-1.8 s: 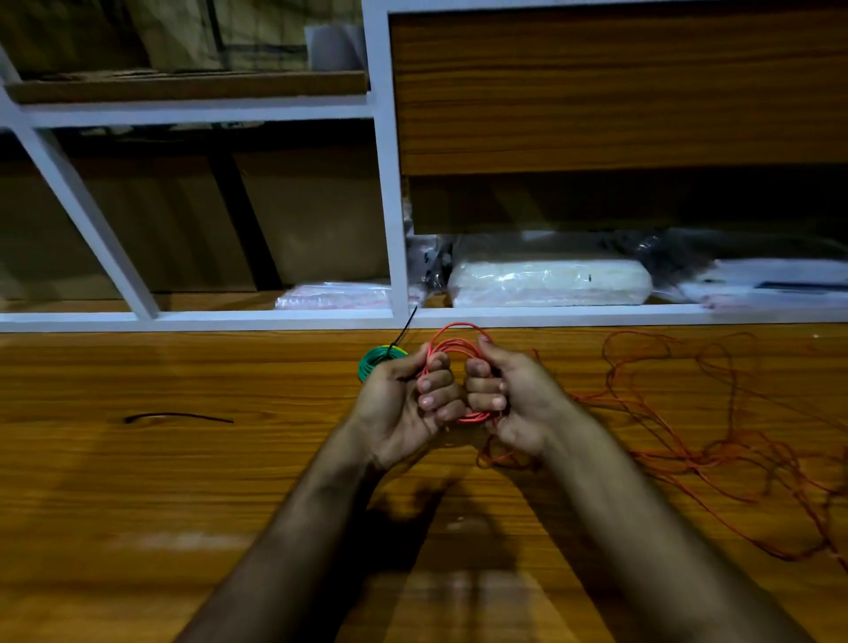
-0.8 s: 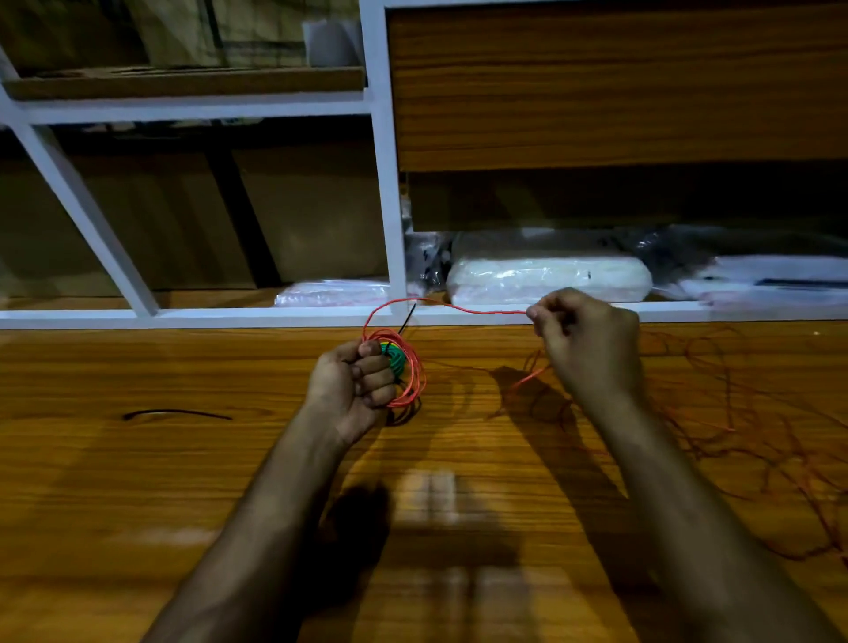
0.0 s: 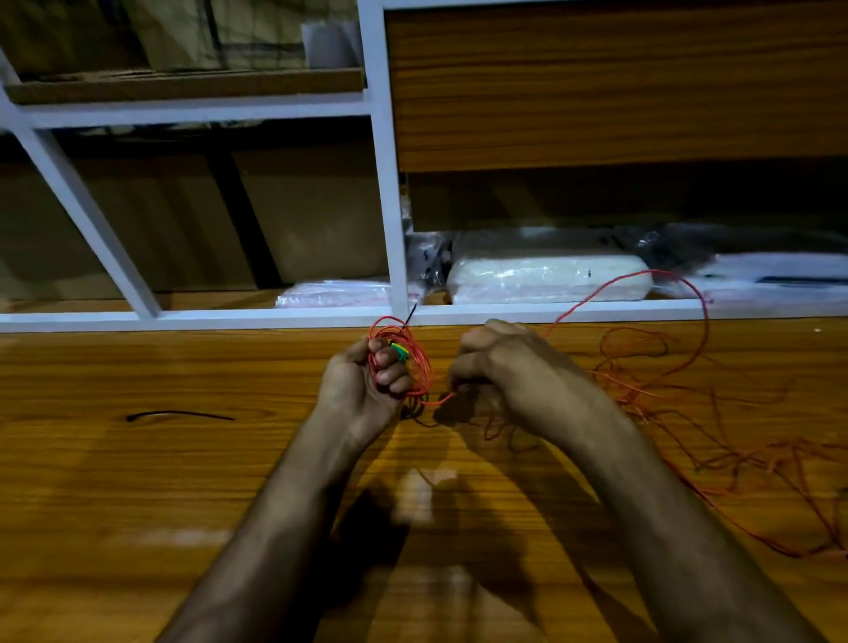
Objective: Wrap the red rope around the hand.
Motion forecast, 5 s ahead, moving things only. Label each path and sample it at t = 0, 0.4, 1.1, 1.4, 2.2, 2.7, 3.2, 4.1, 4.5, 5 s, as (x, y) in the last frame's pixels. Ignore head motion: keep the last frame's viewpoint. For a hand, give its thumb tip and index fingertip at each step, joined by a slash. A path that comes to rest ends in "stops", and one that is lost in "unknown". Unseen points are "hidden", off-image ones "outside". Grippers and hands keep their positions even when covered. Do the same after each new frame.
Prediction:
red rope: (420, 369) (425, 390) (447, 369) (450, 391) (391, 339) (414, 352) (385, 343) (399, 382) (472, 400) (400, 348)
left hand: (378, 339)/(378, 348) (420, 338)/(439, 354) (398, 319)/(402, 344) (411, 322)/(416, 345) (339, 312)/(339, 328) (367, 316)/(363, 335) (341, 314)/(333, 331) (392, 327)/(402, 342) (449, 345)/(454, 375) (355, 310)/(344, 330)
right hand: (465, 387)/(444, 384) (434, 369)/(431, 358) (452, 342)/(435, 368) (457, 332)/(459, 355) (586, 329)/(606, 324) (452, 385)/(447, 372) (583, 323)/(591, 331) (435, 366)/(447, 392) (485, 308)/(492, 326) (531, 379)/(544, 385)

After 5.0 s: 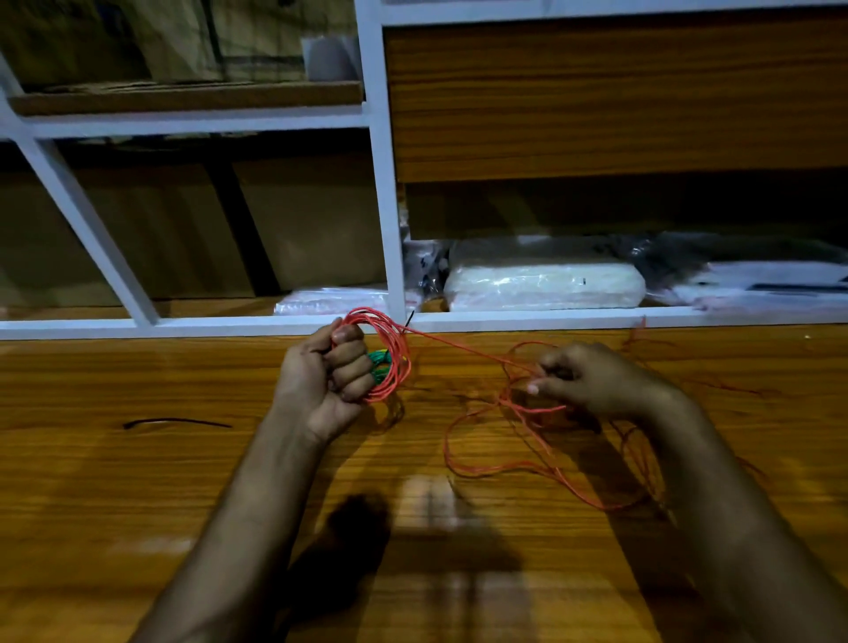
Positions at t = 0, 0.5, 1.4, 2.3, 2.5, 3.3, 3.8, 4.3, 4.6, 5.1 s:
red rope: (398, 355) (393, 344) (456, 398) (416, 374) (415, 373) (399, 398) (401, 415) (318, 328) (227, 302) (300, 288)
left hand: (354, 318)/(342, 338) (340, 316)/(344, 334) (440, 338)/(439, 371) (376, 323)/(358, 349) (368, 319)/(354, 353) (361, 320)/(345, 361) (361, 324)/(355, 371) (266, 267)/(269, 297) (146, 246)/(162, 275) (246, 227)/(261, 257)
right hand: (527, 386)/(540, 392) (480, 368)/(482, 366) (446, 351)/(472, 332) (525, 403)/(534, 410) (561, 382)/(545, 389) (547, 339)/(520, 298) (465, 376)/(477, 404) (717, 306)/(694, 328) (717, 309)/(705, 313) (575, 304)/(552, 227)

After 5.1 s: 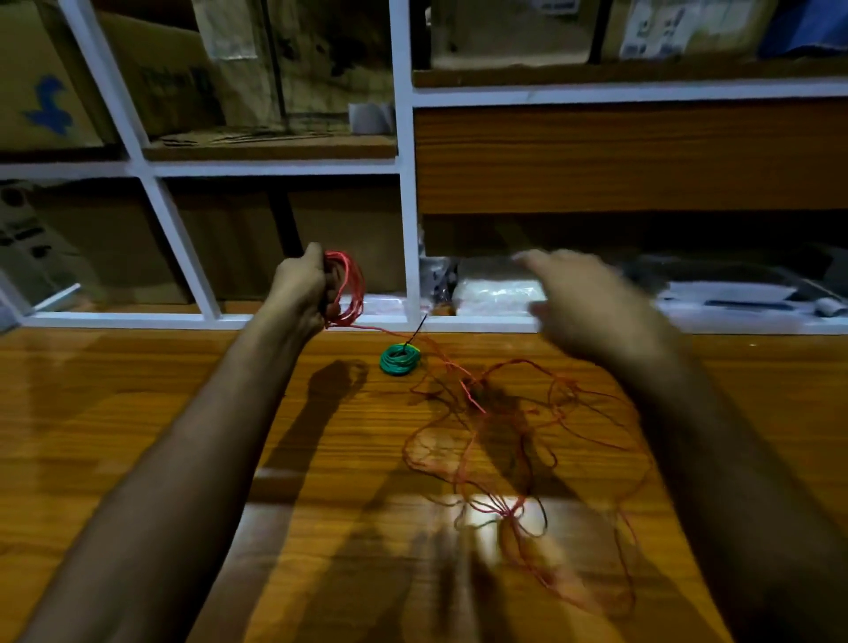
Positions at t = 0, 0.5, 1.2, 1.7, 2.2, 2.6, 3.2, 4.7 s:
red rope: (352, 289) (376, 309) (388, 317) (396, 318) (391, 333) (379, 335) (388, 349) (397, 324)
left hand: (319, 246)/(330, 267) (345, 273)/(339, 292) (350, 287)/(341, 308) (354, 286)/(357, 307) (361, 301)/(360, 321) (350, 302)/(347, 320) (362, 319)/(359, 336) (423, 320)/(437, 348)
right hand: (534, 302)/(521, 253) (486, 323)/(485, 324) (538, 330)/(542, 328) (500, 350)/(497, 342) (523, 316)/(518, 304) (421, 372)/(427, 362) (483, 317)/(489, 308) (442, 361)/(439, 341)

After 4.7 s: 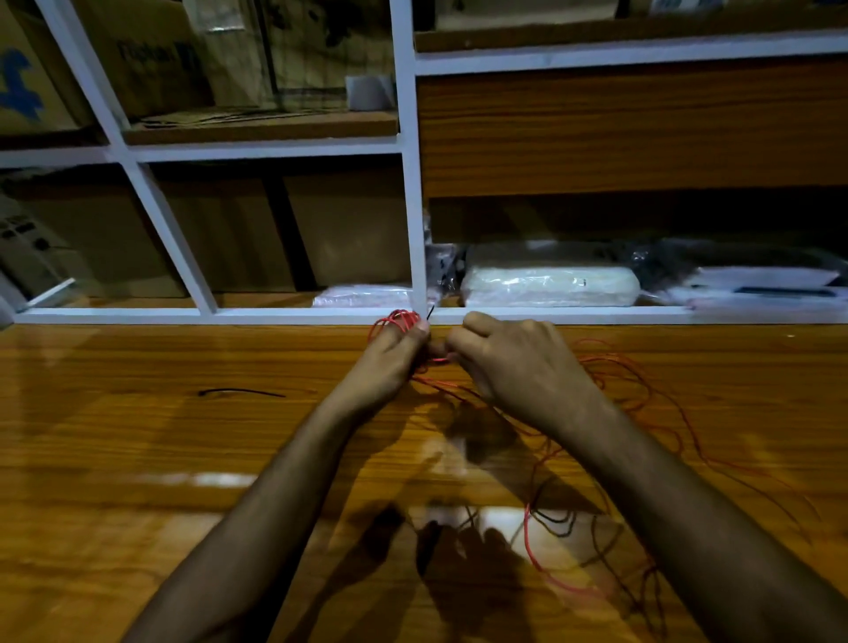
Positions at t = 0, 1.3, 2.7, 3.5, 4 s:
red rope: (401, 322) (438, 378) (402, 378) (460, 405) (438, 368)
left hand: (429, 317)/(446, 347) (411, 330)/(403, 358) (391, 322)/(400, 345) (437, 337)/(450, 369) (431, 347)/(422, 366)
right hand: (451, 364)/(448, 342) (526, 350)/(493, 304) (439, 389)/(435, 403) (459, 364)/(441, 343) (481, 348)/(488, 345)

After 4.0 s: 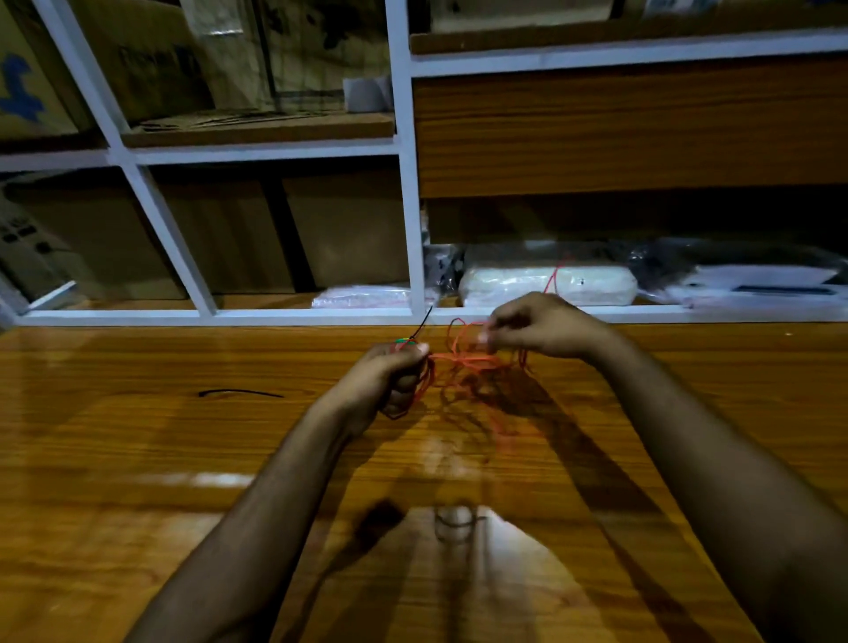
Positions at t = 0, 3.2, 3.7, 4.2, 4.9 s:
red rope: (435, 367) (508, 391) (309, 391) outside outside
left hand: (427, 347)/(419, 365) (510, 342)/(500, 358) (298, 347)/(290, 369) outside outside
right hand: (477, 347)/(484, 344) (594, 465)/(577, 463) (339, 435)/(332, 464) outside outside

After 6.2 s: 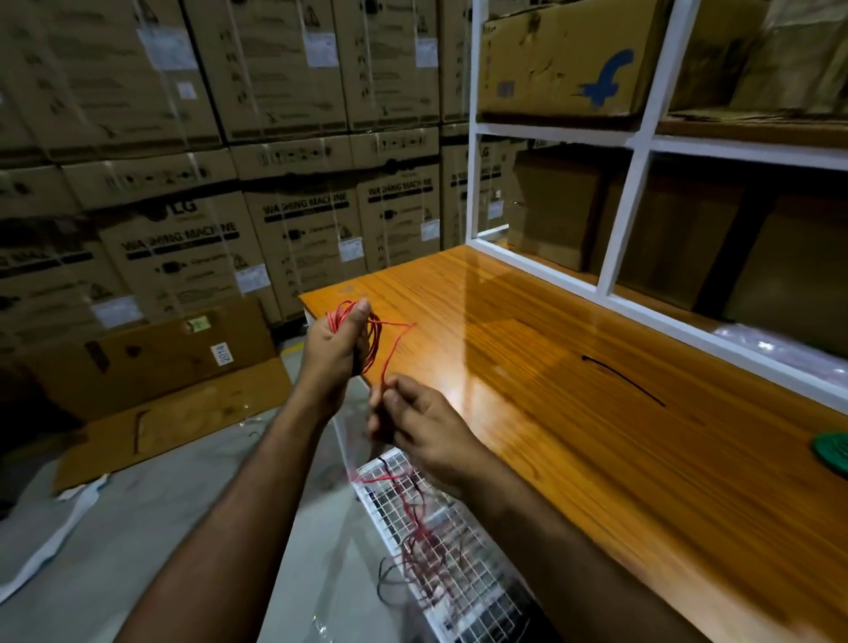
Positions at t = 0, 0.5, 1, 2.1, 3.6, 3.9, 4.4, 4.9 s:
red rope: (371, 337) (377, 351) (346, 333) (331, 339) (338, 352) (290, 329) (315, 334) (323, 340)
left hand: (365, 304)/(352, 339) (340, 305)/(339, 344) (302, 301)/(298, 319) (308, 297)/(324, 314) (303, 313)/(301, 331) (245, 297)/(240, 314) (273, 297)/(270, 314) (277, 303)/(277, 319)
right hand: (379, 391)/(368, 406) (480, 306)/(475, 304) (446, 368)/(441, 375) (404, 418)/(388, 407) (438, 420)/(437, 425) (467, 425)/(475, 437) (370, 451)/(372, 471) (380, 450)/(376, 459)

